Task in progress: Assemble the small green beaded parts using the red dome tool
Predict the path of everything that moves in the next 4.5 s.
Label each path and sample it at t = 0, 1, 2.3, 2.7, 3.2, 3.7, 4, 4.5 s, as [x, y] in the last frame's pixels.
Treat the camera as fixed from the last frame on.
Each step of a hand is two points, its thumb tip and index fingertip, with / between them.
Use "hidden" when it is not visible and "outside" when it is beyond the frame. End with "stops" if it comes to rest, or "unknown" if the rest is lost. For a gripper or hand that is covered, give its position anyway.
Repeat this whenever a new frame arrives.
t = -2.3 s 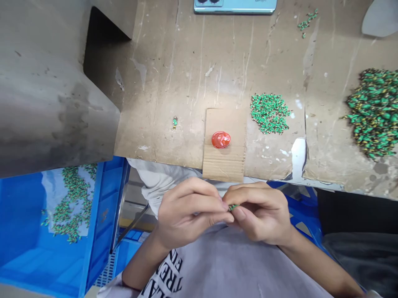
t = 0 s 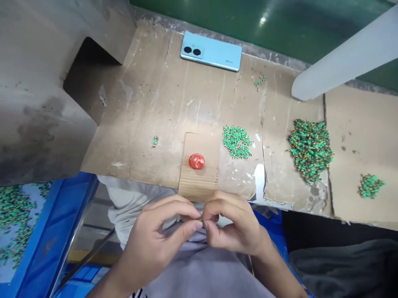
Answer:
green and gold beaded piece: [201, 219] [195, 212] hidden hidden hidden [155, 164] stops
green and gold beaded piece: [155, 142] [155, 142] [155, 142] [155, 142] [155, 142] [155, 140] [172, 162] [178, 176]
left hand: [196, 222]/[199, 226] [196, 215]/[198, 217] [150, 175]/[162, 168] [154, 158]/[155, 151] [156, 163]/[159, 163] [149, 144]/[156, 143] [171, 165]/[175, 153] [207, 204]/[209, 206]
right hand: [204, 218]/[205, 228] [199, 211]/[200, 220] [228, 168]/[230, 164] [234, 173]/[229, 172] [237, 173]/[232, 171] [229, 175]/[229, 178] [232, 180]/[227, 175] [213, 210]/[204, 218]

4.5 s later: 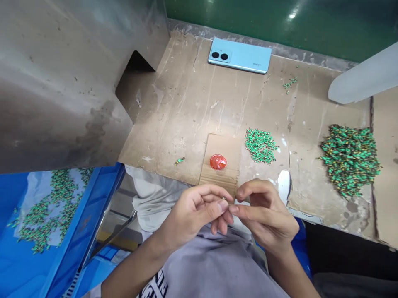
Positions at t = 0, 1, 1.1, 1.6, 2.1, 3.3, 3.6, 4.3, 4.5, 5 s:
green and gold beaded piece: [203, 172] [213, 200] [211, 190] [196, 173] [193, 175] [218, 201] [217, 202] [216, 204] [216, 203] [217, 207]
tiny green bead part: hidden [225, 201] [235, 187] [229, 164] [227, 165] hidden hidden hidden hidden hidden
left hand: [232, 201]/[231, 204] [222, 202]/[222, 204] [216, 195]/[215, 188] [200, 177]/[199, 168] [197, 177]/[195, 172] [228, 211]/[224, 200] [228, 212]/[221, 202] [226, 215]/[216, 204] [223, 212]/[212, 204] [225, 217]/[214, 210]
right hand: [235, 208]/[228, 214] [224, 202]/[225, 205] [234, 187]/[233, 189] [229, 167]/[231, 169] [228, 168]/[228, 170] [222, 199]/[221, 206] [221, 199]/[221, 208] [223, 204]/[216, 210] [218, 208]/[216, 206] [218, 211]/[215, 212]

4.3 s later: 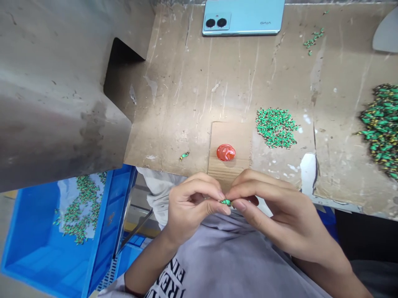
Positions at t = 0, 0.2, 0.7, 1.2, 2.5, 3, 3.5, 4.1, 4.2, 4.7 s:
green and gold beaded piece: [226, 202] [225, 202] [227, 206] [225, 211] [234, 227] [240, 227] [235, 227] [238, 220] [238, 219] [238, 227]
left hand: [239, 214]/[226, 202] [235, 211]/[222, 202] [238, 216]/[224, 209] [240, 232]/[221, 213] [253, 245]/[230, 229] [250, 241]/[232, 233] [237, 216]/[229, 228] [249, 232]/[232, 227] [247, 230]/[232, 226] [251, 236]/[235, 232]
right hand: [234, 202]/[226, 209] [229, 206]/[226, 204] [229, 209]/[225, 211] [227, 214]/[225, 210] [243, 232]/[234, 237] [242, 234]/[228, 241] [238, 230]/[230, 240] [235, 225]/[227, 232] [237, 224]/[228, 229] [235, 228]/[237, 247]

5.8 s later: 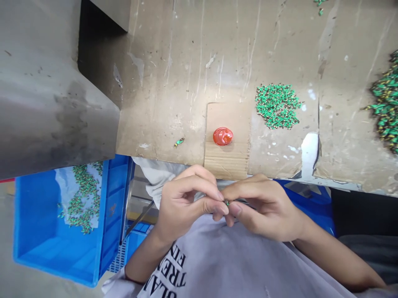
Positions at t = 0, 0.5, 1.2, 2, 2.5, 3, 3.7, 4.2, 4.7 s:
green and gold beaded piece: [226, 203] [226, 209] [226, 206] [220, 211] hidden hidden [229, 226] [227, 230] [226, 227]
left hand: [236, 209]/[224, 204] [233, 209]/[223, 210] [231, 208]/[222, 208] [222, 206]/[217, 212] unknown
right hand: [226, 206]/[222, 222] [227, 210]/[228, 230] [228, 211]/[221, 222] [223, 210]/[220, 229] [198, 212]/[204, 213] [213, 211]/[212, 212] [225, 228]/[217, 228] [231, 228]/[232, 244] [231, 224]/[230, 238]

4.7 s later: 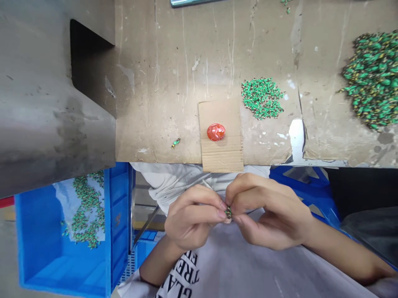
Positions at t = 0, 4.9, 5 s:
left hand: [228, 216]/[227, 220] [31, 178]/[39, 179] [21, 178]/[32, 175]

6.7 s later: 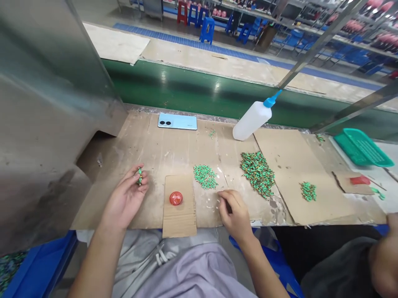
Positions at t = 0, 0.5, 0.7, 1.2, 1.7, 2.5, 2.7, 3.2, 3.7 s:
bunch of green and gold beaded pieces: [141, 176] [139, 181] [140, 183] [142, 187] [167, 219] [153, 235] [156, 239] [162, 236] [163, 230]
tiny green bead part: hidden hidden hidden hidden [204, 201] [175, 220] [174, 220] [183, 208] [190, 199]
left hand: [142, 177]/[140, 167] [141, 183]/[140, 175] [142, 182]/[142, 176] [146, 182]/[145, 177] [168, 212]/[169, 211] [174, 222]/[175, 222] [172, 223]/[175, 223] [177, 222]/[178, 231] [165, 214]/[168, 222]
right hand: [224, 200]/[216, 196] [221, 196]/[217, 193] [219, 193]/[217, 194] [217, 189]/[216, 191] [206, 201]/[208, 197] [182, 220]/[177, 221] [183, 223]/[173, 224] [183, 221]/[178, 224] [192, 199]/[191, 200]

